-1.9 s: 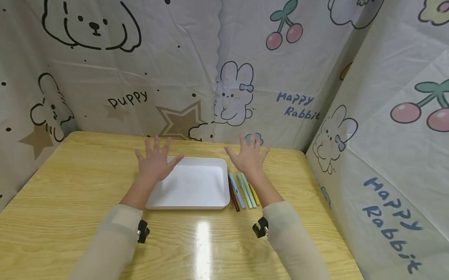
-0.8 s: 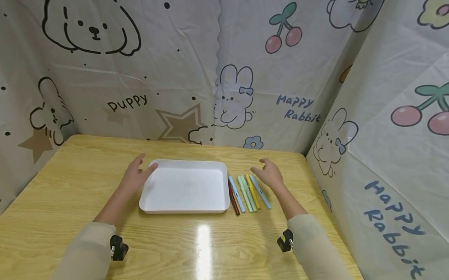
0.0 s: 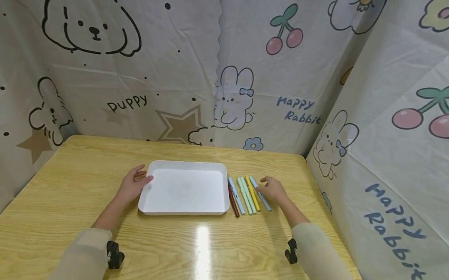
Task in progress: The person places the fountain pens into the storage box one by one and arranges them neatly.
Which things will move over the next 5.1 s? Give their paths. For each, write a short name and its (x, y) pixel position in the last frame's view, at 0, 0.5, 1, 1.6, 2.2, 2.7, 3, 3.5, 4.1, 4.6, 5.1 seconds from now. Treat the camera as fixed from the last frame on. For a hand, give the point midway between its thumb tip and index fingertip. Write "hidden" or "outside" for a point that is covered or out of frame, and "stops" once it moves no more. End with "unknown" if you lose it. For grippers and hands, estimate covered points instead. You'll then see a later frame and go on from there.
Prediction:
light blue fountain pen: (260, 194) (261, 193) (260, 193) (265, 186) (264, 183) (257, 180) (253, 179) (246, 180) (233, 183) (222, 186) (214, 191)
right hand: (258, 183) (255, 186) (255, 186) (259, 183) (258, 177) (250, 176) (247, 175) (240, 177) (227, 180) (216, 183) (208, 189)

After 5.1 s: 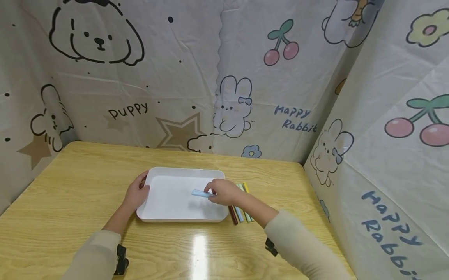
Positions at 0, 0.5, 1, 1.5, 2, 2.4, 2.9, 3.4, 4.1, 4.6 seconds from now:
light blue fountain pen: (213, 197) (205, 201) (199, 206) (196, 210) (194, 212) (192, 214) stops
right hand: (207, 195) (200, 200) (193, 204) (191, 208) (189, 210) (187, 211) (185, 212) (185, 211) (195, 200) (207, 191)

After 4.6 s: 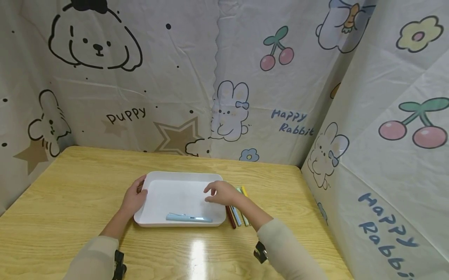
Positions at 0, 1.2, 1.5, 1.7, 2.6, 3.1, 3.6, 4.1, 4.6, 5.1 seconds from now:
yellow fountain pen: (248, 201) (248, 201) (248, 201) (248, 201) (248, 201) (249, 204) (252, 203) (254, 203) (257, 202) (258, 200)
right hand: (205, 195) (231, 187) (239, 186) (241, 186) (246, 193) (246, 196) (247, 196) (249, 197) (252, 196) (253, 195)

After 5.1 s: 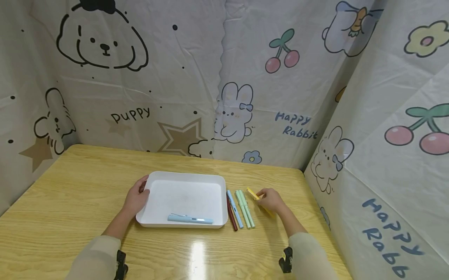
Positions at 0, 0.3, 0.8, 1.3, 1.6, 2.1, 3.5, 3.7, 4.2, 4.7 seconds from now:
yellow fountain pen: (261, 202) (261, 201) (261, 200) (257, 199) (255, 198) (253, 196) (241, 194) (239, 194) (233, 194) (227, 196)
right hand: (256, 197) (255, 196) (254, 196) (251, 195) (249, 193) (246, 192) (235, 191) (233, 191) (227, 191) (221, 192)

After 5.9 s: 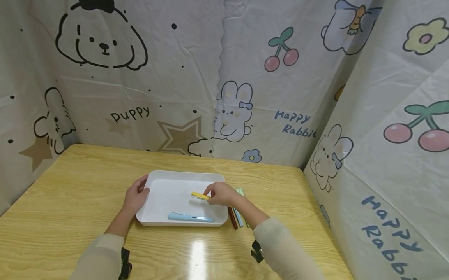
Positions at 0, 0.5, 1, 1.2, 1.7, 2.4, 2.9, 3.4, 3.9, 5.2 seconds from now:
yellow fountain pen: (212, 200) (202, 201) (195, 204) (194, 206) (193, 208) stops
right hand: (206, 198) (197, 200) (191, 202) (190, 203) (189, 207) (188, 208) (188, 208) (188, 208) (190, 204) (221, 183)

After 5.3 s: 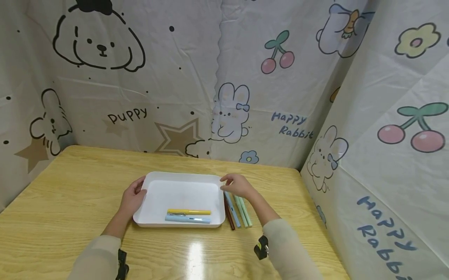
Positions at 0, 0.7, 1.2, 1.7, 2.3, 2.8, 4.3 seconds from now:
mint green fountain pen: (245, 208) (245, 208) (245, 208) (244, 208) (247, 207) (248, 207) (251, 201)
right hand: (221, 184) (239, 188) (242, 194) (242, 196) (241, 196) (242, 196) (244, 193)

